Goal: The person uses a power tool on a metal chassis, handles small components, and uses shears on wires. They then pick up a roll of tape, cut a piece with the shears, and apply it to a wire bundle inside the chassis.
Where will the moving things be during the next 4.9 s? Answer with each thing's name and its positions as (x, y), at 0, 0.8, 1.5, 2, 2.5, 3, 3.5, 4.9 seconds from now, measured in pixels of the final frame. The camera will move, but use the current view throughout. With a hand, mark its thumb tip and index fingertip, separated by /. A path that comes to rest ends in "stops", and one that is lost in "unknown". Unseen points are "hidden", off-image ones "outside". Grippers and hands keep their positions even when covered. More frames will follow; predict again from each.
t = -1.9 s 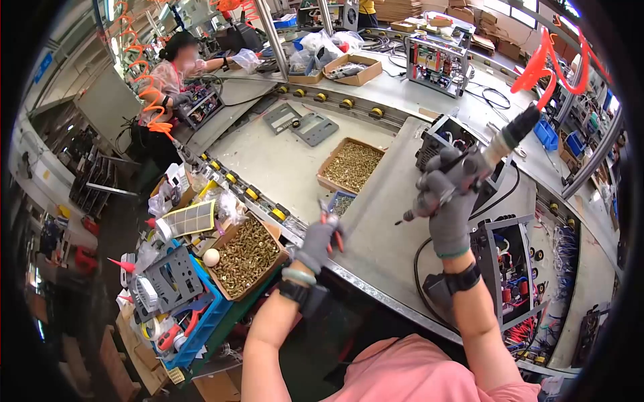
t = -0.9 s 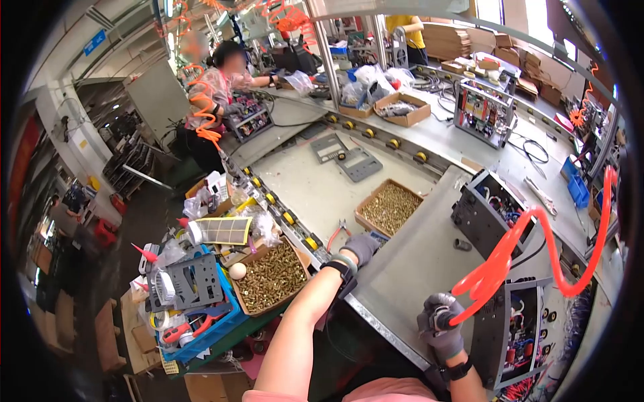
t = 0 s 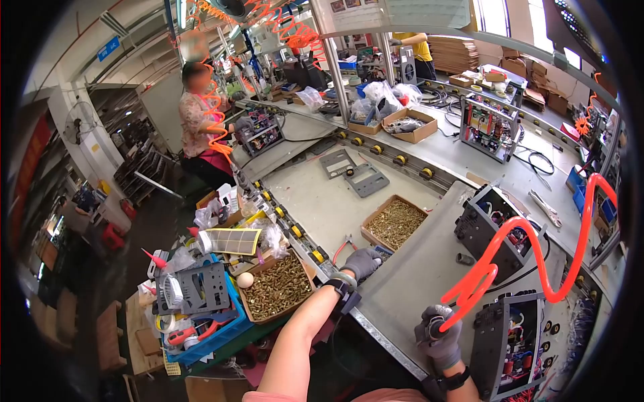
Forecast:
silver pneumatic screwdriver with orange hose: (437, 326) (473, 312) (482, 315) (482, 287) (466, 291) (446, 291) (443, 290) (464, 297)
left hand: (379, 262)/(380, 260) (395, 315)/(401, 312) (403, 319)/(407, 331) (421, 295)/(418, 270) (471, 312)/(468, 273) (395, 294)/(400, 294) (410, 295)/(416, 295) (407, 268)/(422, 265)
right hand: (420, 329)/(428, 313) (431, 310)/(454, 289) (447, 328)/(462, 298) (447, 290)/(462, 275) (449, 293)/(451, 279) (440, 304)/(455, 293) (438, 305)/(445, 290) (410, 253)/(412, 263)

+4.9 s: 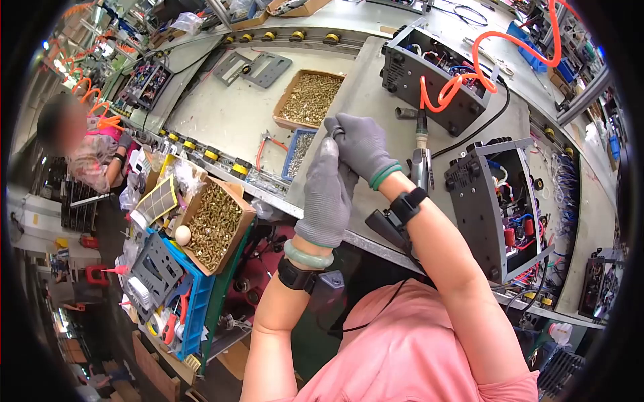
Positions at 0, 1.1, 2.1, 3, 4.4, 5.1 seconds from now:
silver pneumatic screwdriver with orange hose: (422, 161) (422, 161) (422, 161) (422, 161) (493, 150) (555, 199)
gray work glove with green cuff: (327, 191) (324, 177) (329, 185) (347, 158) (351, 151) (351, 151)
left hand: (327, 140)/(348, 129) (325, 125)/(351, 113) (333, 151)/(342, 139) (267, 166)/(267, 168) (250, 152)/(252, 152) (412, 175)/(434, 189)
right hand: (329, 121)/(338, 133) (335, 99)/(337, 101) (339, 128)/(339, 130) (351, 132)/(363, 122) (458, 156)/(482, 120) (572, 215)/(569, 156)

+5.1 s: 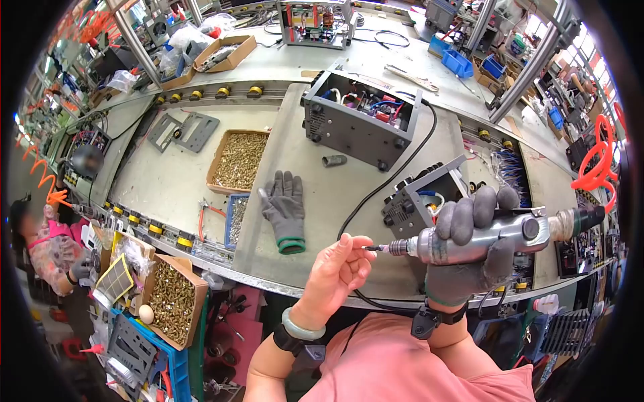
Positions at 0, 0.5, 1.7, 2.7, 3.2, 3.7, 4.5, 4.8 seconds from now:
silver pneumatic screwdriver with orange hose: (488, 238) (521, 260) (574, 217) (505, 227) (518, 185) (477, 169) (481, 193) (475, 193)
open gray metal chassis with wiring: (428, 206) (428, 206) (428, 206) (428, 206) (442, 229) (397, 240) stops
left hand: (342, 235)/(367, 241) (386, 240)/(398, 244) (210, 214)/(210, 215) (289, 181)/(291, 189) (467, 293)/(467, 293) (374, 269)/(374, 269) (435, 199)/(431, 203) (435, 194)/(431, 200)
right hand: (510, 247)/(502, 185) (525, 281)/(535, 207) (594, 222)/(587, 189) (527, 210)/(514, 209) (535, 163)/(523, 164) (493, 148)/(477, 147) (503, 169)/(483, 159) (497, 169)/(477, 160)

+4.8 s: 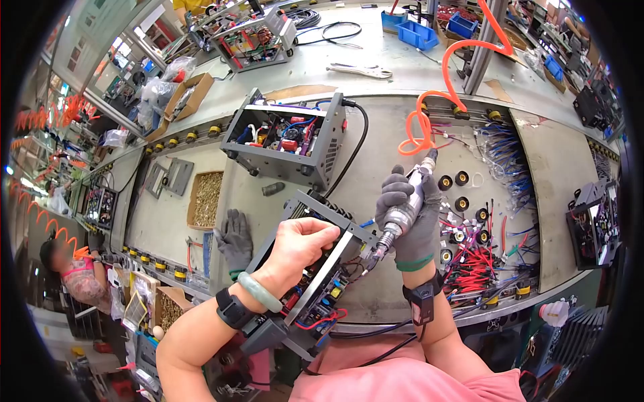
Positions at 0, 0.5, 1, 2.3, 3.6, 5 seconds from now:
silver pneumatic screwdriver with orange hose: (402, 213) (403, 211) (407, 212) (410, 208) (464, 176) (335, 157)
left hand: (337, 227)/(338, 232) (317, 223)/(325, 230) (294, 207)/(331, 228) (324, 201)/(353, 235) (326, 212)/(350, 233) (325, 215)/(324, 262)
right hand: (434, 175)/(404, 168) (435, 176)/(406, 168) (439, 179)/(408, 170) (442, 178)/(413, 169) (472, 174)/(456, 134) (287, 190)/(309, 142)

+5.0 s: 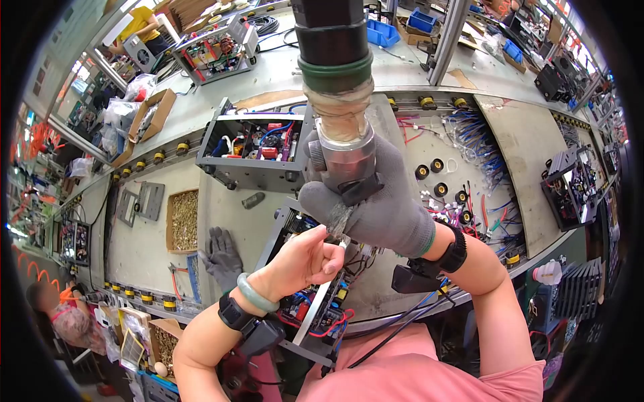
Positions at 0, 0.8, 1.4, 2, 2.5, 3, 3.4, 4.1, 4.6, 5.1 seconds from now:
silver pneumatic screwdriver with orange hose: (345, 156) (368, 165) (408, 156) (396, 160) (385, 170) (484, 286) (446, 249) (384, 210) (471, 229) (523, 246)
open gray metal chassis with wiring: (310, 286) (310, 286) (310, 286) (310, 286) (310, 286) (310, 286) (310, 286) (323, 276) (361, 255) (390, 248)
left hand: (321, 218)/(330, 265) (323, 215)/(338, 257) (330, 223)/(345, 238) (333, 227)/(349, 232) (335, 228)/(331, 251) (280, 263)/(298, 266) (220, 284)/(208, 275) (314, 354)/(291, 326) (393, 315)/(389, 300) (243, 263)/(228, 249)
right hand: (300, 196)/(313, 143) (307, 208)/(319, 156) (346, 192)/(351, 146) (337, 204)/(339, 150) (325, 214)/(332, 148) (498, 205)/(465, 97) (434, 245)/(440, 212) (364, 220)/(369, 200) (433, 225)/(437, 185) (502, 230)/(508, 216)

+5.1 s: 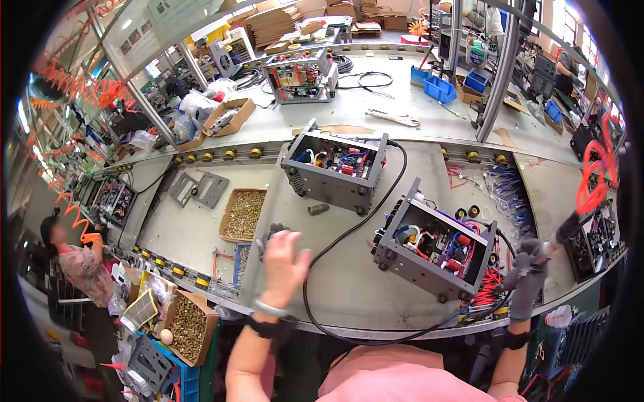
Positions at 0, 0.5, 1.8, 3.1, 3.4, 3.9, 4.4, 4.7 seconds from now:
silver pneumatic screwdriver with orange hose: (533, 259) (491, 229) (563, 330) (538, 321) stops
open gray metal chassis with wiring: (435, 244) (422, 234) (181, 214) stops
gray work glove with green cuff: (270, 239) (270, 239) (475, 284) (375, 268) (452, 271) (404, 269) (351, 288) (363, 298)
small dark metal cylinder: (318, 209) (318, 208) hidden (365, 289) (376, 290) hidden hidden hidden
left hand: (306, 251)/(297, 235) (319, 215)/(313, 199) (468, 282)/(468, 278) (369, 294)/(372, 292) (381, 295)/(382, 286) (397, 307)/(393, 271) (335, 287)/(334, 283) (360, 305)/(354, 298)
right hand: (520, 257)/(525, 246) (478, 225)/(486, 215) (562, 321)/(565, 320) (378, 271)/(365, 259) (465, 259)/(455, 245) (418, 259)/(407, 246) (399, 287)/(398, 282) (364, 313)/(367, 297)

